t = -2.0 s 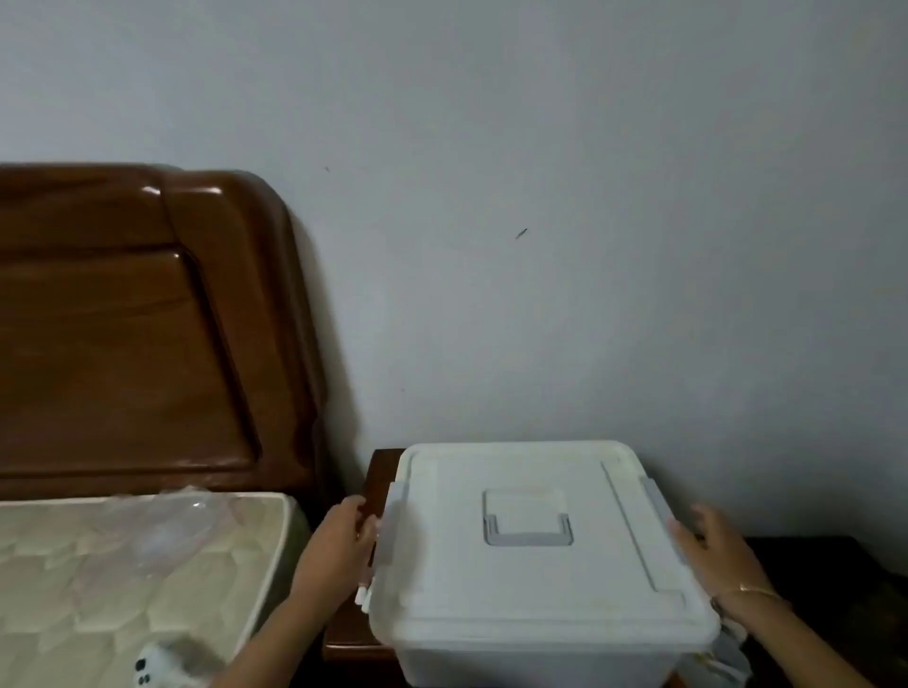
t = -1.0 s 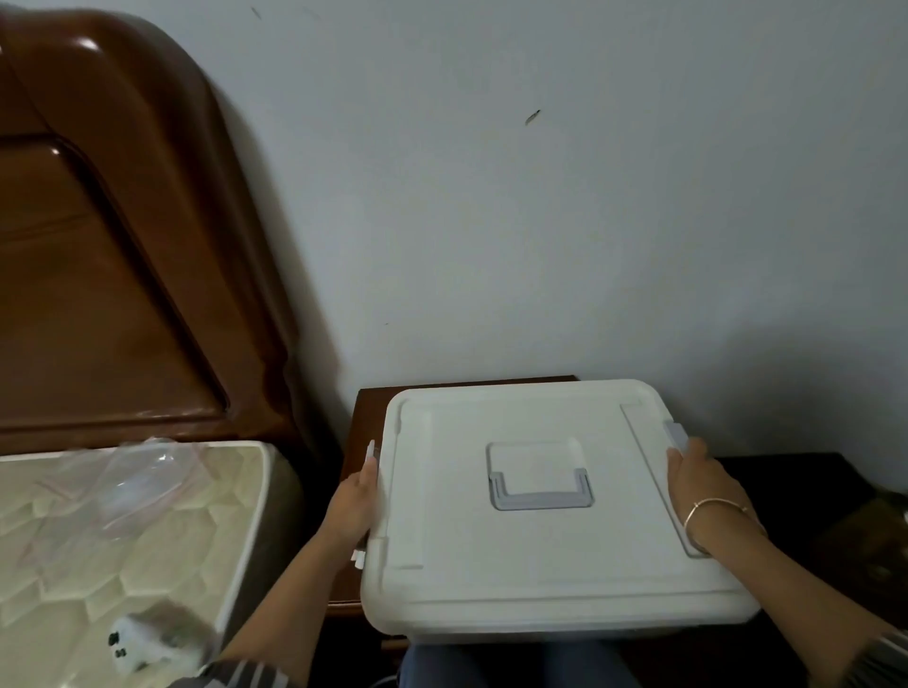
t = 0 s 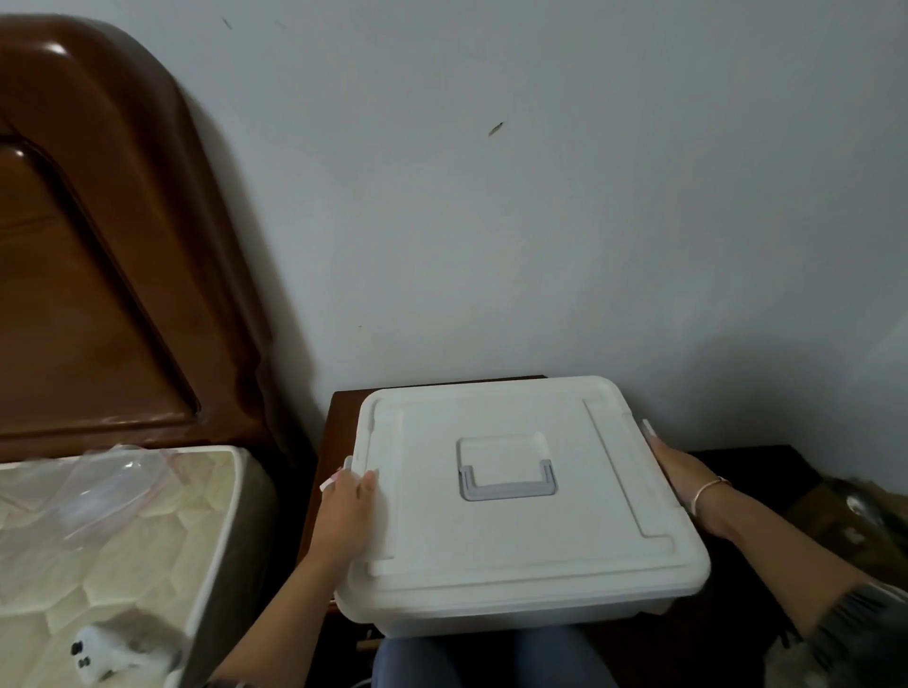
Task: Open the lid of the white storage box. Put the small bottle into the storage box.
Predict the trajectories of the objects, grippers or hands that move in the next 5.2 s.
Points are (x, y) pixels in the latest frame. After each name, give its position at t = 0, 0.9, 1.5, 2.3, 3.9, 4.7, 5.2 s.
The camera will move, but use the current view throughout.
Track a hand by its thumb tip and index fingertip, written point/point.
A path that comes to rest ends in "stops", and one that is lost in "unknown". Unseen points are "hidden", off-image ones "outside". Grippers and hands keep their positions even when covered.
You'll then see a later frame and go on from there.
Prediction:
white storage box lid: (511, 489) (511, 490) (510, 280) (487, 326) stops
mauve nail polish bottle with white cap: hidden hidden hidden hidden (324, 538) (324, 538) (318, 556)
pale nail polish bottle with white cap: hidden hidden hidden hidden (302, 569) (331, 553) (341, 547)
left hand: (369, 474)/(363, 486) (372, 455)/(366, 454) (371, 275)/(377, 269) (397, 339)/(396, 320) (212, 618)/(220, 590) (314, 563)/(316, 508) (328, 556)/(331, 520)
right hand: (642, 428)/(632, 470) (638, 439)/(624, 470) (656, 278)/(653, 270) (571, 332)/(566, 315) (310, 628)/(285, 606) (317, 576)/(333, 514) (329, 561)/(330, 538)

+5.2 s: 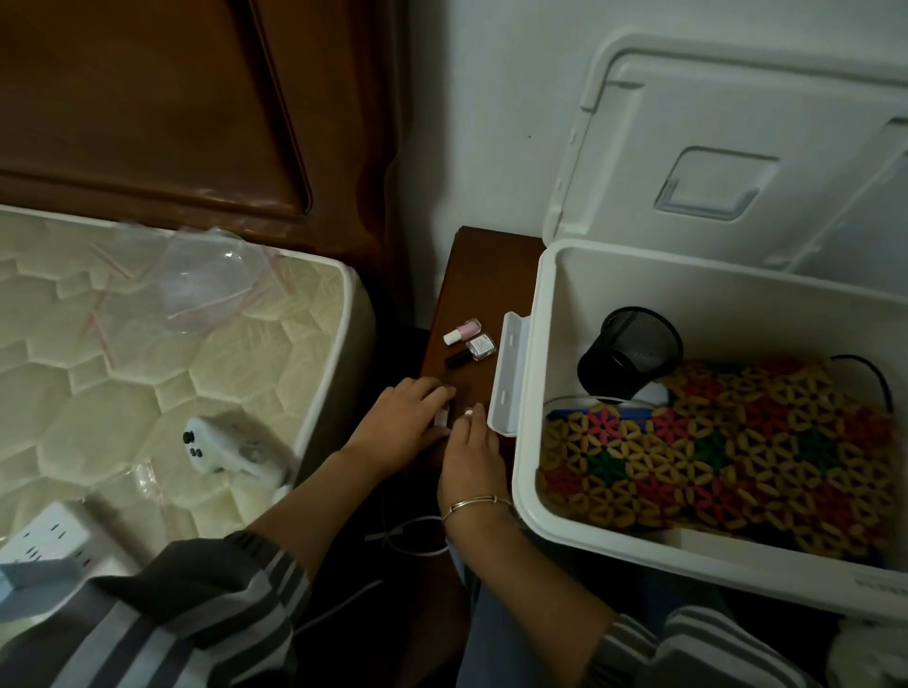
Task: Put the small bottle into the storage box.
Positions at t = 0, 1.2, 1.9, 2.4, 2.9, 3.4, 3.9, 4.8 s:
mauve nail polish bottle with white cap: (443, 417) (356, 552) (548, 574) (613, 495) (601, 332) (564, 349) (535, 362) (535, 362)
pale nail polish bottle with white cap: (470, 414) (507, 576) (705, 565) (712, 486) (759, 385) (750, 396) (738, 392) (550, 330)
left hand: (451, 419)/(456, 379) (355, 465)/(386, 573) (553, 510)/(589, 540) (632, 467)/(644, 466) (601, 322)/(600, 326) (553, 349)/(547, 345) (570, 355)/(577, 323) (548, 326)/(566, 308)
right hand: (454, 426)/(454, 399) (512, 487)/(477, 567) (686, 453)/(694, 561) (706, 424)/(695, 464) (754, 357)/(756, 386) (752, 360)/(748, 381) (741, 373)/(736, 383) (555, 331)/(550, 329)

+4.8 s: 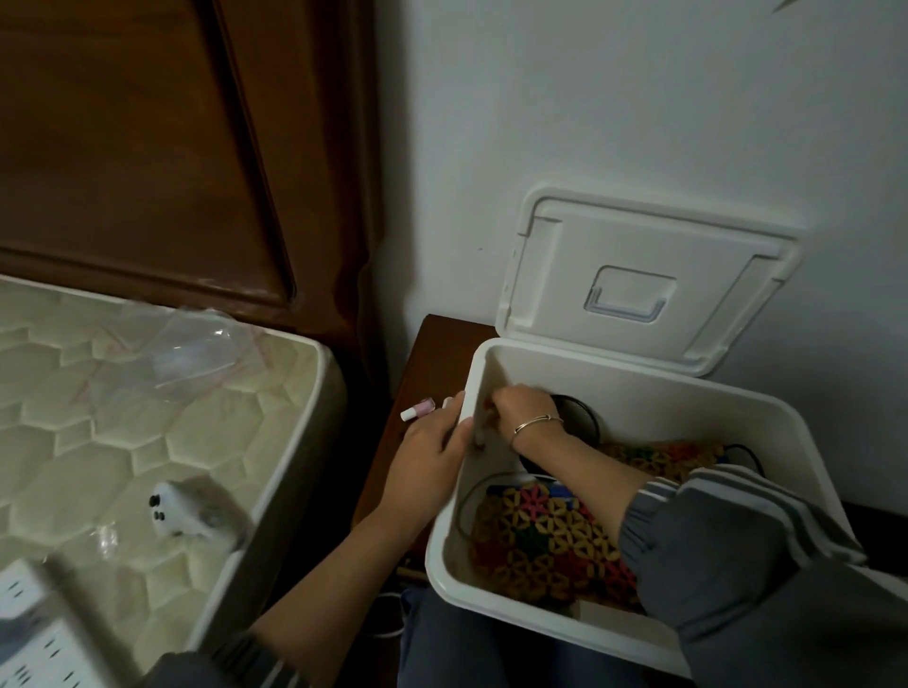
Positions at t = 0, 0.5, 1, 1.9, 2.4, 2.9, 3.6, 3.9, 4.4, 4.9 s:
pink nail polish bottle: (418, 410) (418, 410) (418, 410) (418, 410) (417, 408) (331, 438) (319, 532) (413, 534) (519, 489) (514, 489)
silver nail polish bottle with black cap: (421, 430) (421, 430) (421, 430) (421, 430) (401, 445) (381, 460) (366, 584) (572, 525) (538, 405) (509, 409)
left hand: (468, 413)/(486, 398) (466, 412)/(481, 388) (427, 431)/(433, 405) (350, 449)/(350, 426) (421, 407)/(423, 402) (330, 438)/(336, 438) (294, 518)/(313, 510) (399, 505)/(407, 505) (525, 476)/(522, 469) (525, 485)/(519, 484)
right hand: (493, 413)/(491, 411) (493, 405)/(488, 407) (519, 415)/(513, 401) (406, 478)/(426, 445) unknown

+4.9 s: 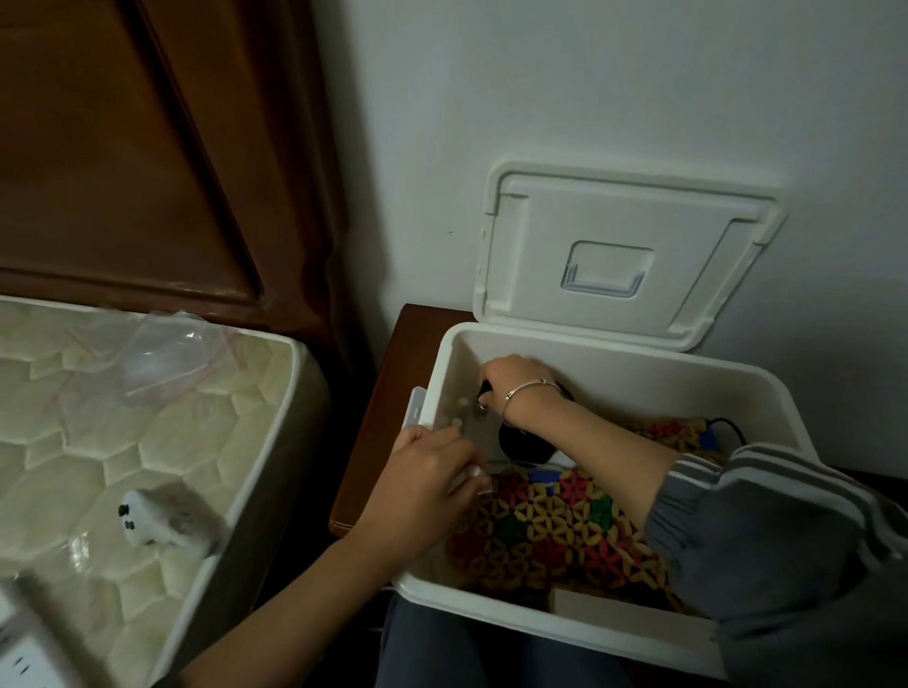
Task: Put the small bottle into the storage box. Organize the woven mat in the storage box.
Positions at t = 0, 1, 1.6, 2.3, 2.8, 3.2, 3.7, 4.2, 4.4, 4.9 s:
left hand: (491, 473)/(486, 472) (477, 472)/(478, 469) (495, 415)/(496, 414) (485, 427)/(484, 413) (479, 430)/(479, 415) (473, 426)/(472, 416) (471, 425)/(473, 411) (475, 424)/(473, 415) (477, 424)/(473, 415) (485, 425)/(480, 414)
right hand: (484, 390)/(489, 382) (493, 396)/(497, 376) (721, 454)/(773, 395) (765, 479)/(796, 401) (761, 485)/(799, 402) (765, 474)/(802, 403) (761, 468)/(800, 401) stops

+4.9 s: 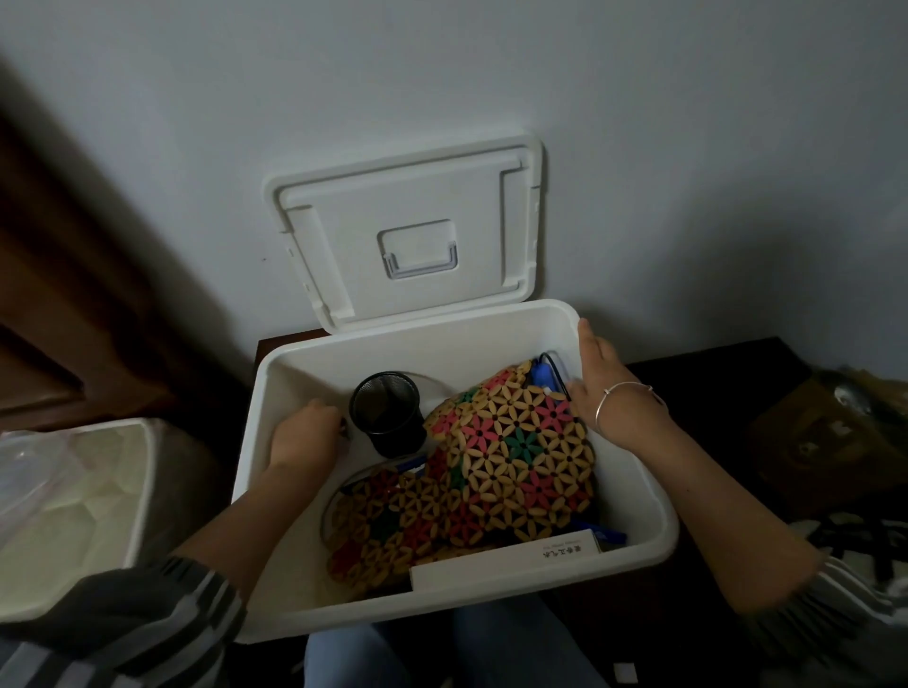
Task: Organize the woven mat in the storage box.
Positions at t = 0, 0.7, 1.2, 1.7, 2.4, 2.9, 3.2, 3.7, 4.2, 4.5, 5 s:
woven flower-pattern mat: (384, 525) (385, 521) (327, 468) (275, 472) (267, 482) (321, 464) (306, 430) (190, 438) hidden hidden hidden
woven flower-pattern mat: (522, 445) (522, 445) (522, 445) (505, 458) (508, 459) (456, 383) (386, 473) (282, 483) (258, 475) (259, 476) (243, 479)
blue pen: (610, 536) (610, 536) (610, 536) (610, 536) (610, 536) (610, 536) (610, 536) (610, 536) (515, 517) (510, 494) (440, 427)
left hand: (339, 435)/(337, 426) (364, 501)/(335, 486) (312, 435)/(314, 430) (254, 450)/(253, 453) (253, 459)/(255, 462) (282, 448)/(306, 435) (295, 458)/(347, 446) (251, 471)/(269, 446) (219, 481)/(249, 447) (221, 483)/(246, 450) (203, 485)/(227, 455)
right hand: (568, 380)/(583, 316) (565, 378)/(583, 319) (507, 453)/(507, 383) (496, 483)/(529, 375) (523, 474)/(542, 415) (501, 371)/(492, 333) (421, 432)/(430, 411) (493, 456)/(491, 438) (522, 514)/(525, 501) (527, 489)/(527, 483) (486, 376)/(492, 363)

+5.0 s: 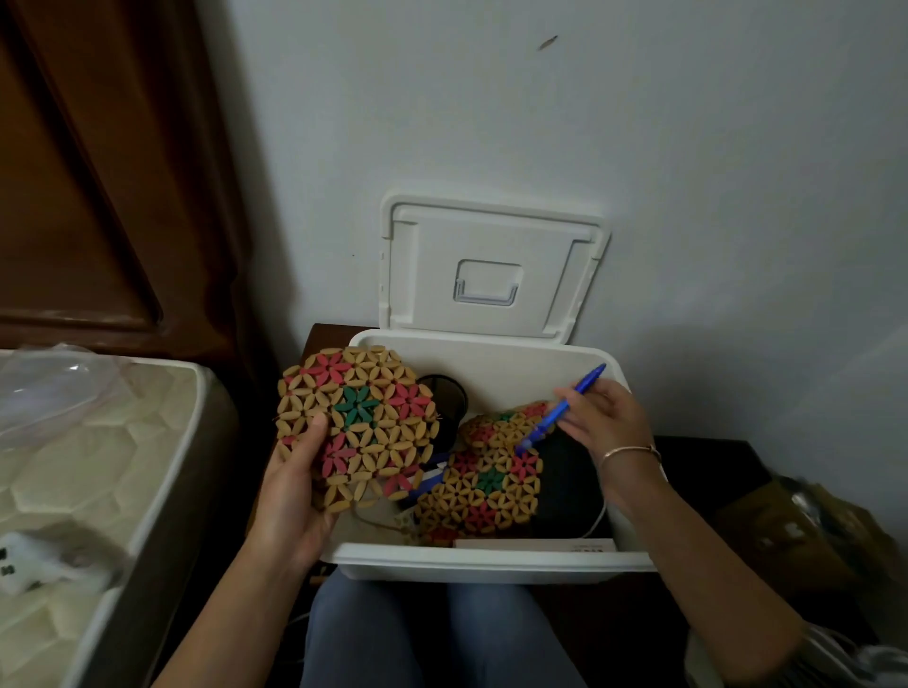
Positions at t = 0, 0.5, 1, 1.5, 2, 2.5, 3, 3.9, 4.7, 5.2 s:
woven flower-pattern mat: (356, 423) (358, 420) (360, 420) (361, 423) (363, 420) (361, 421) (360, 422) (360, 420) (409, 437) (394, 373)
woven flower-pattern mat: (487, 482) (487, 482) (487, 482) (482, 480) (544, 435) (543, 387) (504, 428) (553, 432) (530, 389) (427, 445)
blue pen: (562, 407) (462, 391) (416, 376) (416, 376) (416, 376) (416, 376) hidden hidden hidden hidden
left hand: (326, 419)/(332, 403) (328, 417)/(333, 400) (327, 418)/(334, 400) (331, 420)/(337, 401) (332, 420)/(338, 401) (330, 422)/(336, 401) (330, 423)/(337, 404) (331, 420)/(337, 401) (382, 420)/(397, 409) (400, 431)/(412, 423)
right hand: (561, 391)/(564, 383) (459, 400)/(461, 403) (509, 470)/(526, 458) (507, 468)/(525, 462) (569, 412)/(565, 413) (582, 379)/(571, 378) (536, 404)/(543, 408) (589, 417)/(591, 406) (584, 375)/(569, 356) (482, 393)/(466, 379)

